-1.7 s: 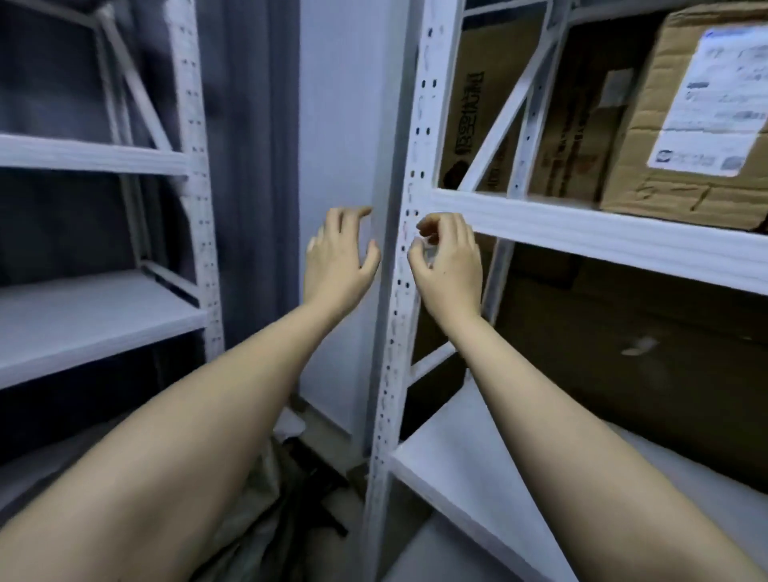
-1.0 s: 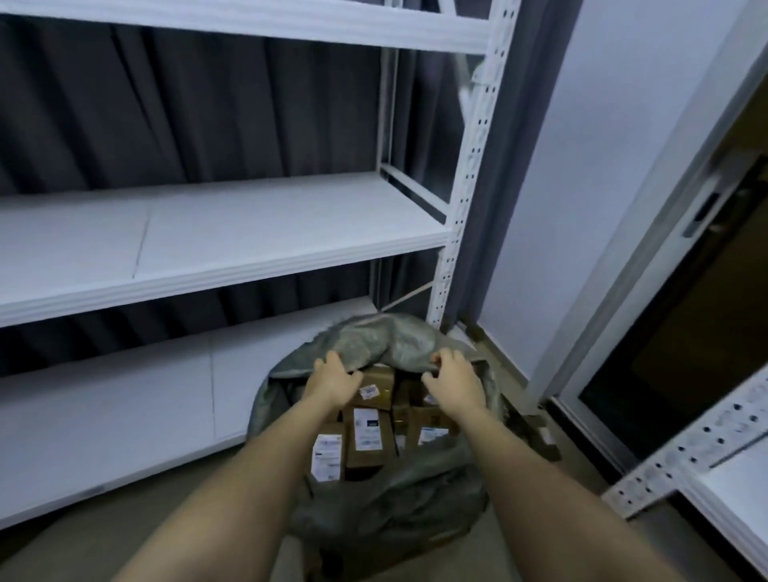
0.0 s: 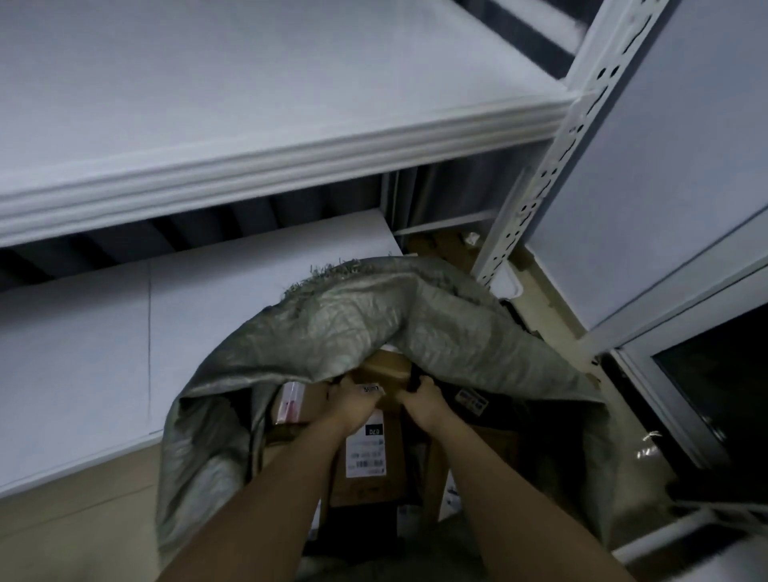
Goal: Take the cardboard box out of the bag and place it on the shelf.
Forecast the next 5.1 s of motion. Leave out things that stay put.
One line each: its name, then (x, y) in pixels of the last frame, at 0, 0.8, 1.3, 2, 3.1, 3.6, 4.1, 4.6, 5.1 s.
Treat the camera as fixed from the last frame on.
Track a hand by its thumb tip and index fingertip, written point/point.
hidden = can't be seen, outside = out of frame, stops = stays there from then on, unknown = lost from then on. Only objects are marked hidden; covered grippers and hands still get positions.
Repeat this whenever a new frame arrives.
tall cardboard box marked 6-2 with 3007 sticker: (383, 376) (395, 394) (392, 435) (359, 464) outside outside outside hidden hidden
left hand: (384, 386)/(370, 380) (381, 399)/(361, 390) (341, 428)/(361, 453) outside unknown
right hand: (383, 382)/(415, 375) (426, 399)/(435, 399) (430, 452)/(448, 452) outside/(451, 572) unknown

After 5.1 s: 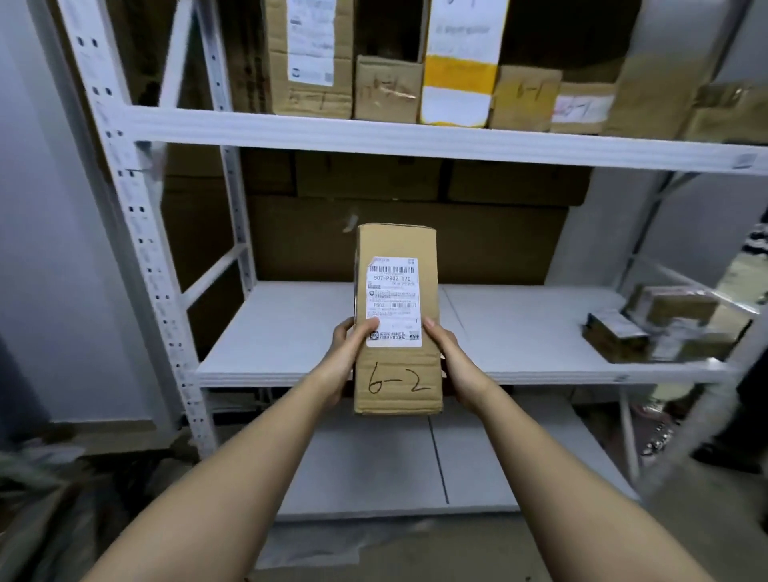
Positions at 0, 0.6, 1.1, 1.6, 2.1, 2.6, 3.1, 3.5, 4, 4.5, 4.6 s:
tall cardboard box marked 6-2 with 3007 sticker: (397, 318) (585, 316) (585, 308) (586, 300) (589, 307) (597, 304) (596, 301) (596, 301) (621, 290) stops
left hand: (375, 316)/(362, 318) (576, 315)/(552, 309) (593, 327)/(560, 315) (589, 324)/(558, 303) (587, 339)/(560, 315) (594, 336)/(568, 311) (593, 331)/(568, 309) (592, 333)/(560, 320) (579, 326)/(548, 308) (497, 299)/(477, 292) (464, 307)/(445, 301)
right hand: (421, 315)/(414, 325) (609, 319)/(586, 320) (603, 312)/(599, 315) (594, 310)/(590, 309) (601, 318)/(599, 316) (607, 319)/(604, 314) (602, 318)/(603, 311) (605, 315)/(609, 307) (652, 258)/(658, 245) (539, 267)/(531, 256) (503, 278)/(494, 270)

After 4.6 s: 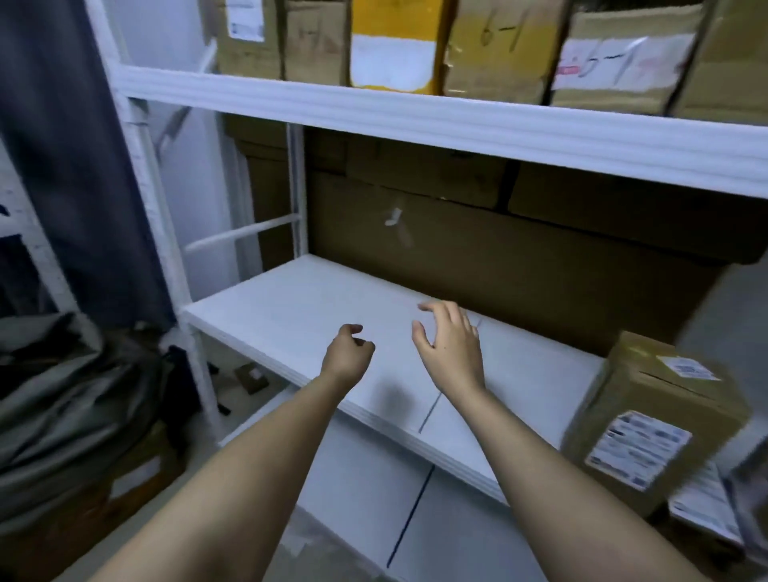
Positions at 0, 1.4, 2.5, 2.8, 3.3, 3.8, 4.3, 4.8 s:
wide cardboard box marked 6-2 with HAO DUO print: hidden outside (59, 388) (62, 392) (33, 379) outside outside outside
left hand: (365, 340)/(358, 325) outside (37, 370)/(40, 384) (40, 381)/(44, 393) outside/(2, 388) outside outside outside
right hand: (416, 320)/(418, 306) (10, 317)/(19, 321) (80, 367)/(97, 367) (72, 374)/(82, 382) (35, 353)/(64, 355) outside outside outside

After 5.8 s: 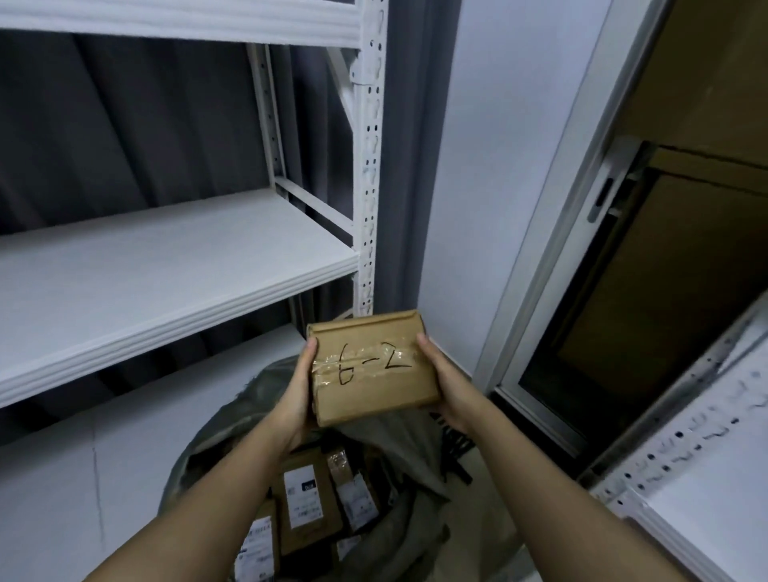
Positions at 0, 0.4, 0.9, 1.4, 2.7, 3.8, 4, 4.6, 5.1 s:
wide cardboard box marked 6-2 with HAO DUO print: (371, 367) (428, 422) (657, 574) outside hidden hidden hidden hidden hidden
left hand: (317, 337)/(351, 358) (390, 412)/(421, 430) outside unknown
right hand: (411, 341)/(400, 343) (496, 444)/(484, 411) outside unknown

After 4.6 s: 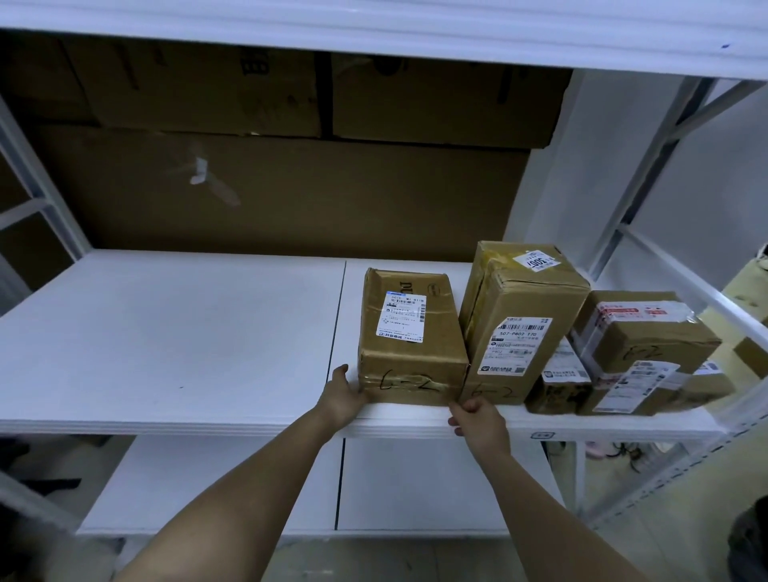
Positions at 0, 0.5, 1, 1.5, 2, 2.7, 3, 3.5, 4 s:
left hand: (376, 390)/(345, 364) (266, 414)/(270, 415) outside outside outside outside outside outside outside
right hand: (450, 404)/(454, 413) (362, 415)/(361, 426) (46, 498)/(41, 511) outside outside outside outside outside outside

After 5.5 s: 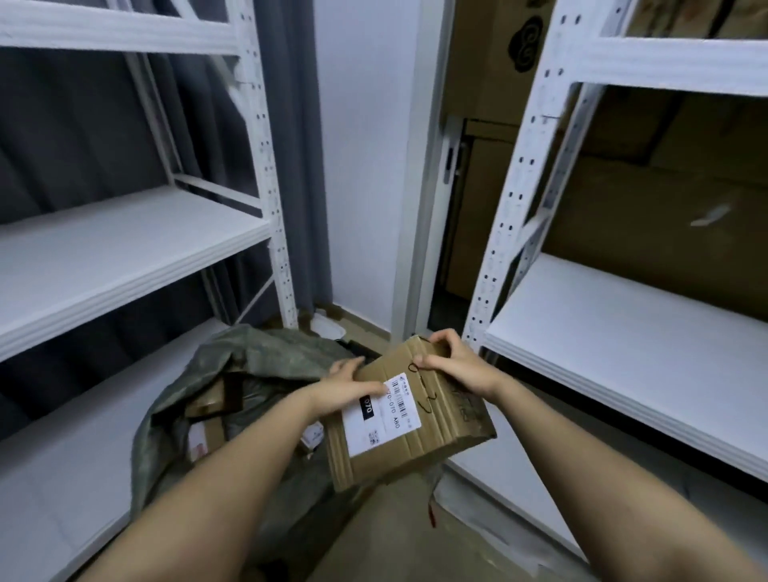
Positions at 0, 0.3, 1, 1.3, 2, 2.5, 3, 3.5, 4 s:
cardboard box marked 6-3 with 070 label: (402, 414) (500, 481) outside outside outside outside outside outside outside
left hand: (388, 386)/(363, 355) (510, 447)/(496, 456) outside/(751, 562) outside/(715, 501) outside outside outside outside outside
right hand: (410, 358)/(424, 341) (551, 407)/(535, 396) outside outside outside outside outside outside outside

